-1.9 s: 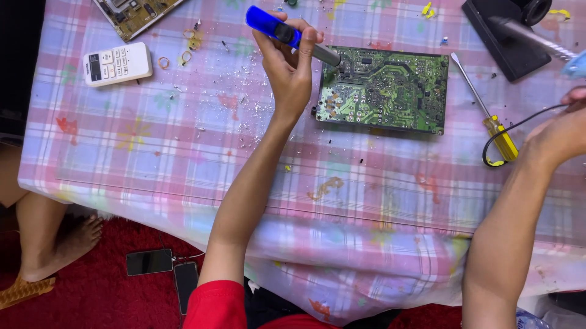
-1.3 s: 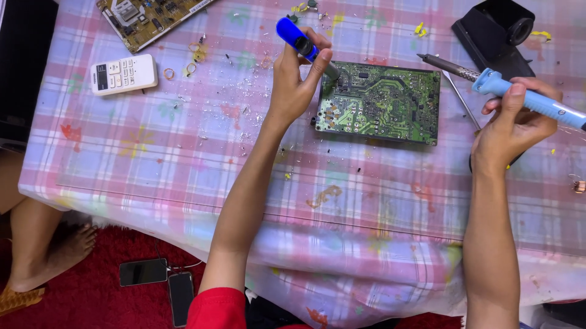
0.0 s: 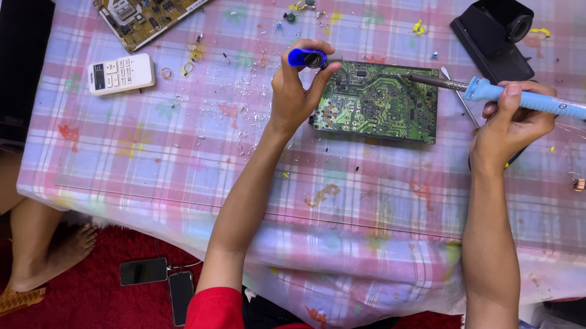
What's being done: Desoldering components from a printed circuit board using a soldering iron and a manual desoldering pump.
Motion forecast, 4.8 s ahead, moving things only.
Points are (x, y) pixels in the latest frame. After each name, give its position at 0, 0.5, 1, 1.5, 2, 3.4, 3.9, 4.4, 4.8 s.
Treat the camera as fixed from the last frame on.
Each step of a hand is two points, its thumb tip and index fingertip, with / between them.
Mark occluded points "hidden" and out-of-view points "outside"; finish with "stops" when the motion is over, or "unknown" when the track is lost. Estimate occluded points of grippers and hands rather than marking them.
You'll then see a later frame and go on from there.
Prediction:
blue and silver desoldering pump: (313, 58) (312, 57) (309, 56) (303, 55) (307, 57) (300, 53) (305, 53) stops
light blue soldering iron: (493, 92) (494, 92) (493, 84) (485, 29) (479, 32) (487, 35) (501, 80) (495, 86) (492, 85)
left hand: (338, 68)/(317, 47) (337, 66)/(316, 45) (335, 64)/(313, 41) (331, 62)/(306, 41) (334, 67)/(311, 43) (329, 62)/(304, 39) stops
right hand: (515, 83)/(510, 91) (516, 82)/(512, 91) (511, 71)/(513, 79) (481, 5)/(492, 19) (458, 28)/(473, 23) (499, 12)/(508, 16) (522, 65)/(527, 80) (518, 75)/(517, 86) (515, 73)/(514, 87)

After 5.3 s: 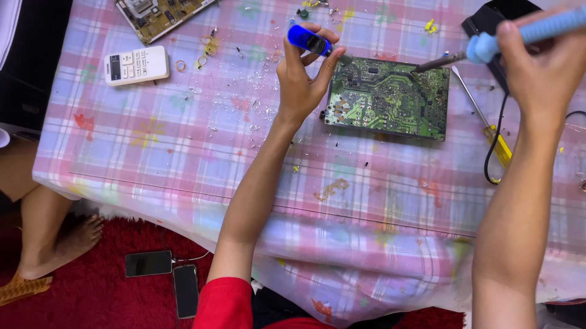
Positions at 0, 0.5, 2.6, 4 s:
blue and silver desoldering pump: (317, 44) (320, 49) (379, 65) (346, 39)
light blue soldering iron: (499, 43) (482, 29) (498, 38) (516, 70)
left hand: (341, 53)/(319, 31) (346, 57)/(323, 36) (393, 76)/(382, 57) (361, 45)/(346, 31)
right hand: (507, 20)/(513, 33) (492, 12)/(497, 17) (521, 15)/(543, 29) (543, 56)/(539, 72)

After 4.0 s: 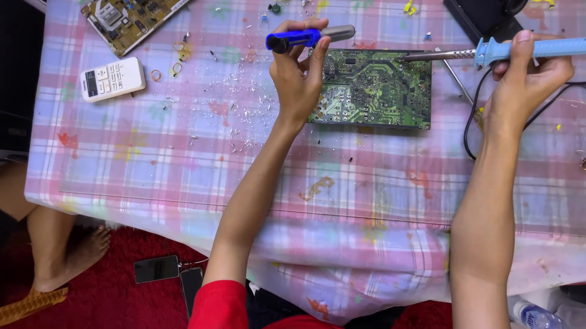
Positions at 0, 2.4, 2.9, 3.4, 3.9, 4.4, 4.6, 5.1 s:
blue and silver desoldering pump: (309, 37) (279, 31) (267, 47) (275, 53) (281, 29) (281, 33) (283, 32) (286, 35)
light blue soldering iron: (499, 51) (524, 69) (522, 76) (507, 59) (497, 62) (487, 62) (482, 63) (489, 57)
green circuit board: (371, 89) (371, 89) (362, 92) (365, 89) (358, 72) (355, 74) stops
left hand: (326, 42)/(308, 29) (299, 34)/(279, 18) (276, 38)/(252, 1) (294, 59)/(272, 18) (299, 34)/(284, 20) (298, 35)/(280, 19) (300, 36)/(285, 23) (303, 33)/(278, 14)
right hand: (525, 34)/(524, 51) (568, 55)/(554, 51) (565, 50)/(551, 55) (556, 36)/(534, 47) (543, 37)/(521, 49) (525, 36)/(514, 49) (521, 36)/(516, 48) (536, 38)/(516, 51)

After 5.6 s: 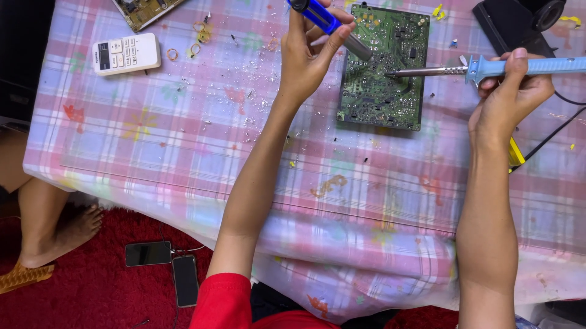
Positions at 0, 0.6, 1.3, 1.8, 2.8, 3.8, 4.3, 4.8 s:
blue and silver desoldering pump: (331, 26) (271, 29) (273, 21) (273, 22) (284, 29) (302, 22) (310, 36) (308, 51)
light blue soldering iron: (490, 69) (493, 67) (493, 64) (489, 66) outside outside stops
copper wire coil with loose strand: hidden hidden outside outside outside outside (541, 179) (494, 176)
left hand: (349, 28)/(330, 9) (221, 21)/(274, 42) (274, 18)/(259, 22) (286, 14)/(270, 23) (301, 10)/(280, 2) (317, 4)/outside (287, 9)/outside (283, 17)/(299, 25)
right hand: (521, 50)/(506, 66) (521, 51)/(508, 64) (516, 46)/(506, 60) (515, 47)/(504, 61) outside unknown

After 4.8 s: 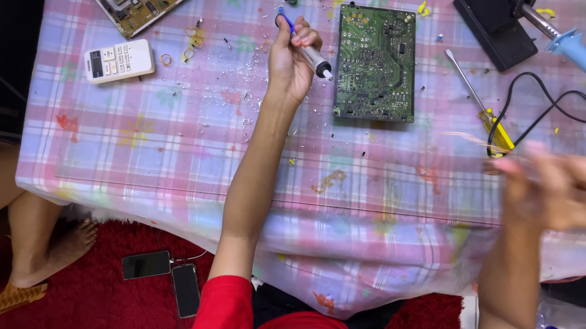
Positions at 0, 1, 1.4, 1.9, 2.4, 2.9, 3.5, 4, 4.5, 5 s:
blue and silver desoldering pump: (305, 48) (305, 53) (304, 52) (315, 55) (296, 42) (307, 48) (312, 51) (298, 47) (311, 51) (319, 50)
copper wire coil with loose strand: (491, 160) (367, 101) (367, 97) (376, 117) (377, 120) (381, 122) (384, 120) (382, 119) (400, 106) (404, 106)
left hand: (280, 16)/(295, 24) (280, 25)/(295, 27) (278, 24)/(291, 26) (284, 26)/(292, 24) (270, 18)/(273, 16) (277, 22)/(280, 21) (285, 28)/(286, 28) (268, 26)/(271, 31) (284, 30)/(286, 32) (291, 27)/(294, 29)
right hand: (476, 145)/(501, 135) (380, 105)/(383, 101) (379, 99)/(381, 96) (381, 88)/(383, 81) (380, 84)/(380, 78) (383, 82)/(382, 71) (389, 80)/(392, 76) (388, 75)/(386, 70) (388, 82)/(396, 90) (389, 82)/(397, 94)

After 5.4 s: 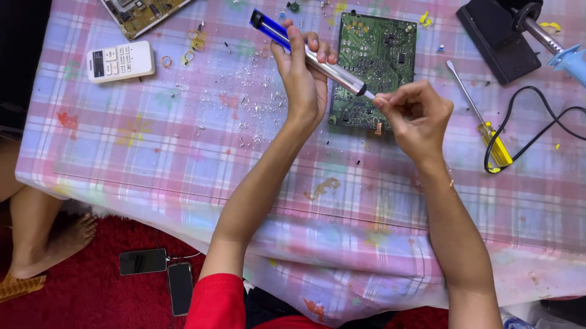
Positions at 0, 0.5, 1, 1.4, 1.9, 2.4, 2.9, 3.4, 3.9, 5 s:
blue and silver desoldering pump: (311, 55) (309, 49) (251, 37) (271, 40) (261, 25) (302, 30) (323, 28) (319, 30) (320, 23) (336, 37)
light blue soldering iron: (567, 58) (567, 58) (567, 58) (567, 58) (567, 58) (567, 58) (567, 58) (567, 58) (567, 58) (525, 71)
copper wire coil with loose strand: (377, 128) (399, 130) (429, 57) (427, 112) (426, 113) (488, 134) (526, 134) (524, 168) stops
left hand: (291, 30)/(290, 22) (274, 18)/(275, 9) (231, 22)/(249, 10) (258, 25)/(281, 30) (270, 31)/(253, 43) (330, 34)/(309, 12) (338, 41)/(326, 8) (342, 42)/(323, 13) (341, 42)/(313, 3) (357, 54)/(335, 21)
right hand: (375, 97)/(396, 98) (387, 91)/(408, 92) (443, 64)/(449, 77) (436, 64)/(441, 78) (433, 65)/(442, 77) (528, 78)/(526, 89) (528, 124)/(530, 118) (546, 146)/(557, 130) (541, 109)/(557, 100) (562, 70)/(549, 77)

